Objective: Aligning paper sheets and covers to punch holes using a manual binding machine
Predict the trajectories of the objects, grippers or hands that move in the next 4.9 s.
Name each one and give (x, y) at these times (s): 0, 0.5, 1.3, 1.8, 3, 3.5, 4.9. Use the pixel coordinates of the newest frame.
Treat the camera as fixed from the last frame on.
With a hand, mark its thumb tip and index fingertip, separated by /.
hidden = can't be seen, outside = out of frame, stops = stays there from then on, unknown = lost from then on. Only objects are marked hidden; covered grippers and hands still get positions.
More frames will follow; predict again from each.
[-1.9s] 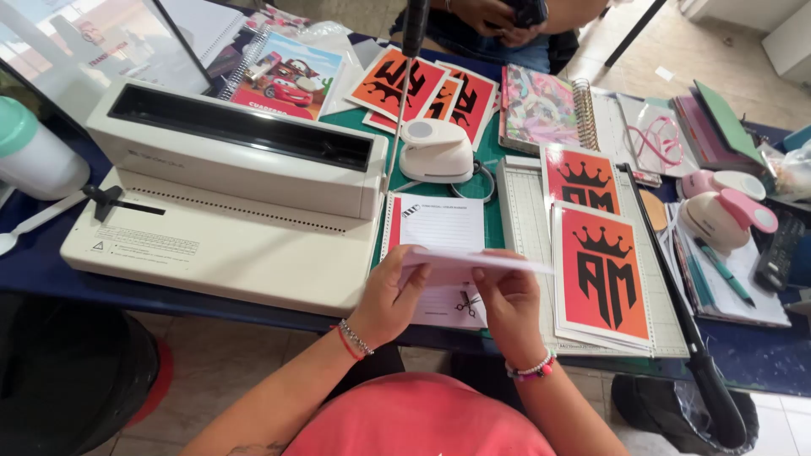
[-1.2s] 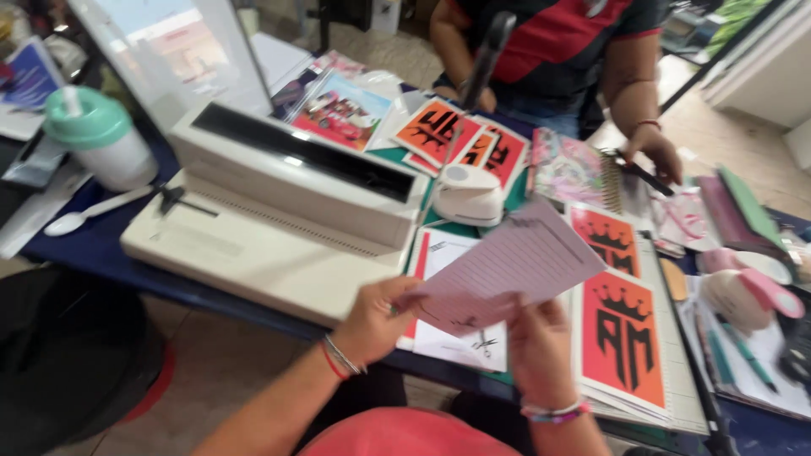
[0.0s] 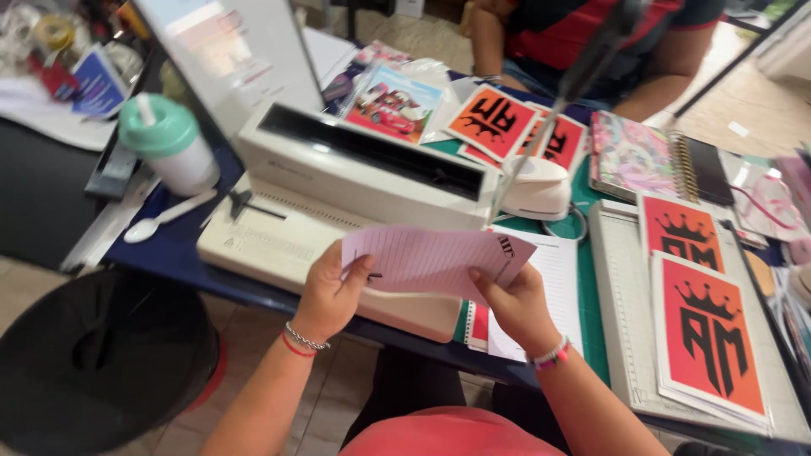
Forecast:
lined paper sheets with scissors print: (433, 262) (395, 267) (372, 287) (354, 254) (366, 243) (369, 245) (356, 251)
left hand: (369, 256)/(372, 243) (323, 268)/(329, 244) (371, 354)/(340, 273) (350, 277)/(367, 265) (364, 257)/(382, 247) (367, 257)/(385, 246) (354, 263)/(372, 253)
right hand: (469, 271)/(475, 263) (450, 288)/(455, 307) (410, 321)/(403, 321) (414, 288)/(416, 272) (424, 299)/(437, 262) (425, 299)/(438, 261) unknown

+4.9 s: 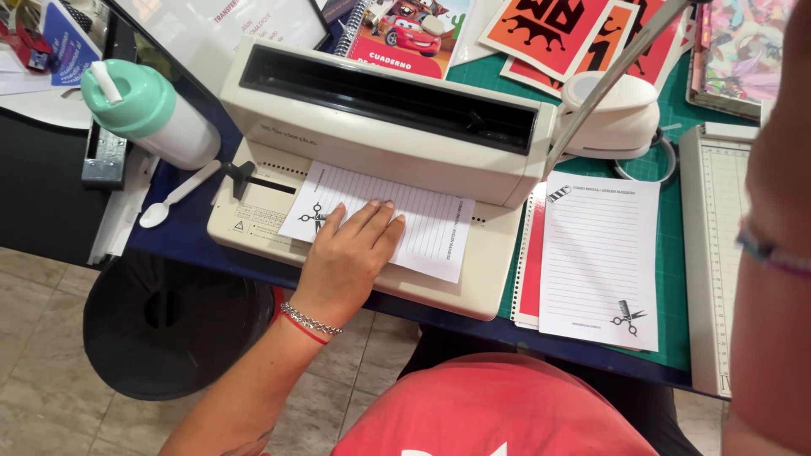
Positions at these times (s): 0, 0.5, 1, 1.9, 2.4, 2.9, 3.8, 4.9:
lined paper sheets with scissors print: (380, 220) (378, 220) (380, 219) (381, 222) (370, 222) (367, 270) (708, 240) outside
binding machine lever with black handle: (634, 53) (616, 100) (601, 141) (638, 194) outside (633, 68) stops
left hand: (379, 234)/(398, 223) (384, 240)/(399, 221) (369, 239)/(397, 223) (373, 236)/(393, 226) (364, 240)/(381, 229) (361, 301)/(384, 285) (672, 230)/(675, 205) (785, 263)/(762, 218)

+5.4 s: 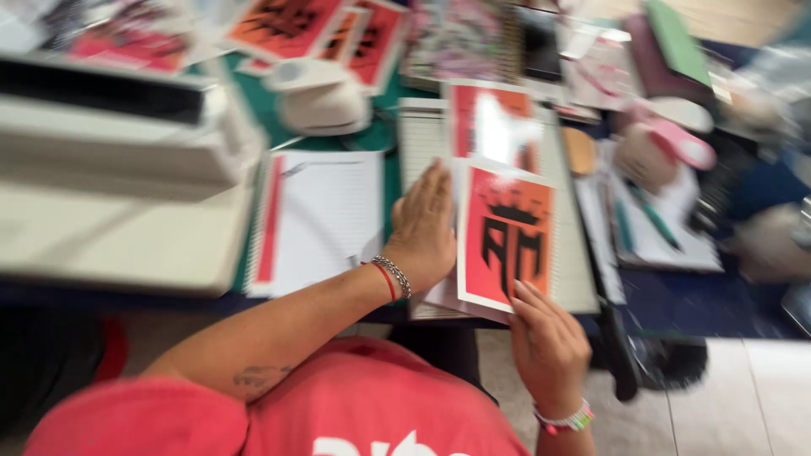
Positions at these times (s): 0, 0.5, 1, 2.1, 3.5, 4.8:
lined paper sheets with scissors print: (446, 260) (453, 242) stops
lined paper sheets with scissors print: (327, 218) (327, 218) (315, 222) (334, 210) (321, 203) (176, 253)
left hand: (450, 231)/(447, 172) (352, 315)/(318, 222) (334, 313)/(299, 231) (285, 237)/(257, 186) (253, 226)/(260, 223) (77, 289)/(124, 258)
right hand: (515, 313)/(513, 304) (401, 321)/(390, 286) (345, 264)/(370, 222) (381, 265)/(394, 247) (331, 245)/(350, 217) (283, 262)/(304, 213)

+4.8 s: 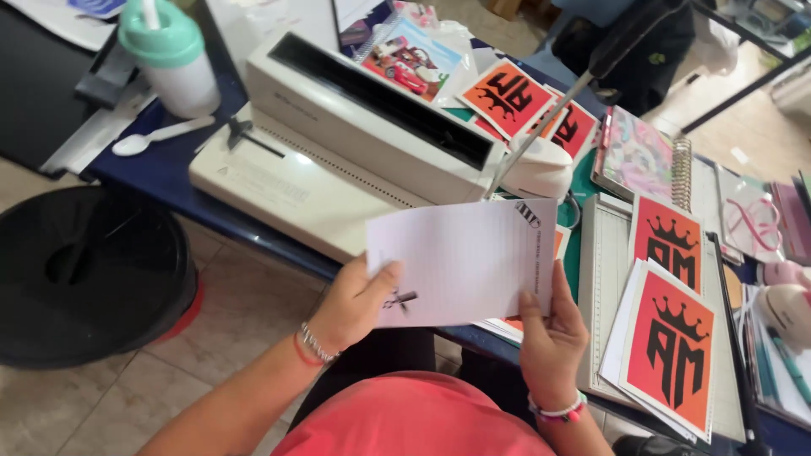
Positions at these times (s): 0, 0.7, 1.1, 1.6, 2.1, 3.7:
lined paper sheets with scissors print: (463, 262) (369, 264) (360, 209) (355, 189) (357, 187) (362, 192)
left hand: (397, 265)/(414, 251) (303, 259)/(306, 221) (352, 269)/(345, 193) (352, 200)/(377, 194) (364, 194)/(382, 188) (319, 203)/(344, 163)
right hand: (525, 298)/(558, 265) (428, 308)/(429, 282) (400, 254)/(404, 235) (395, 234)/(401, 219) (397, 249)/(403, 230) (398, 243)/(428, 221)

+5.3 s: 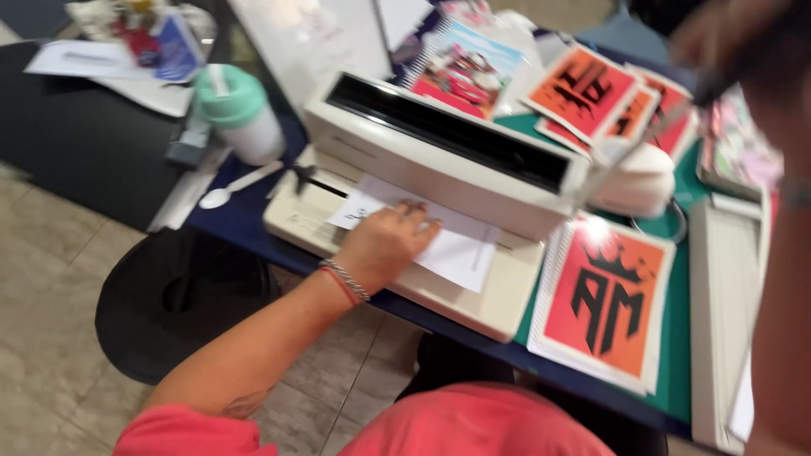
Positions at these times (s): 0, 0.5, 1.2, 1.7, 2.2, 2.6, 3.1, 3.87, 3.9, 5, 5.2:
lined paper sheets with scissors print: (418, 234) (417, 234) (411, 232) (409, 229) (388, 226) (375, 242) (668, 317) outside outside (775, 323) outside
red-orange AM crown cover: outside outside outside outside outside (807, 375) (805, 381) outside outside (724, 421) (792, 376)
binding machine lever with black handle: (691, 104) (597, 286) (534, 325) (685, 214) (655, 71) stops
left hand: (416, 233)/(435, 222) (415, 234)/(433, 224) (413, 232)/(427, 225) (403, 234)/(428, 222) (376, 235)/(412, 220) (357, 261)/(364, 239) (663, 313)/(647, 286) outside/(795, 313) outside/(793, 308) (740, 406)/(713, 364) (803, 383)/outside
right hand: (791, 55)/(756, 71) (680, 358)/(626, 362) (465, 449)/(484, 439) (646, 211)/outside (602, 219)/(660, 150) (761, 448)/outside outside outside outside outside outside

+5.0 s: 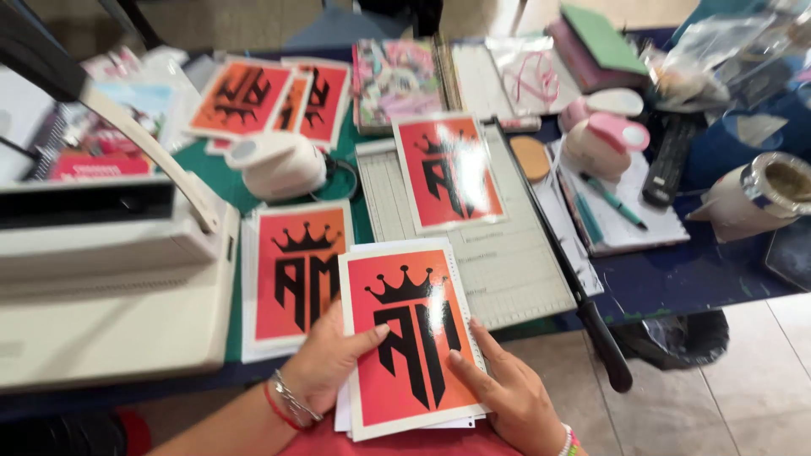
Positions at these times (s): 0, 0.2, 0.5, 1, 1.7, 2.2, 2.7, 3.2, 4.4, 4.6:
lined paper sheets with scissors print: (393, 246) (415, 191) (498, 207) hidden hidden hidden hidden hidden hidden hidden
red-orange AM crown cover: (408, 339) (418, 282) (485, 250) (477, 260) (478, 258) (478, 250) (479, 258) (481, 256) hidden hidden
punched paper stack with AM cover: (345, 412) (415, 181) (503, 199) (499, 221) (495, 213) (501, 202) (502, 209) (505, 212) (416, 270) (399, 276)
left hand: (388, 327)/(381, 299) (397, 290)/(387, 252) (440, 259)/(433, 244) (424, 265)/(415, 230) (420, 265)/(419, 251) (425, 270)/(402, 213) (430, 276)/(380, 226) (431, 277)/(383, 229) (368, 252)/(374, 228) (357, 257)/(361, 238)
right hand: (486, 378)/(457, 356) (475, 384)/(512, 287) (519, 274)/(536, 264) (499, 274)/(522, 277) (494, 275)/(519, 246) (494, 278)/(552, 245) (491, 285)/(565, 257) (493, 287)/(559, 267) (516, 285)/(480, 267) (451, 314)/(479, 255)

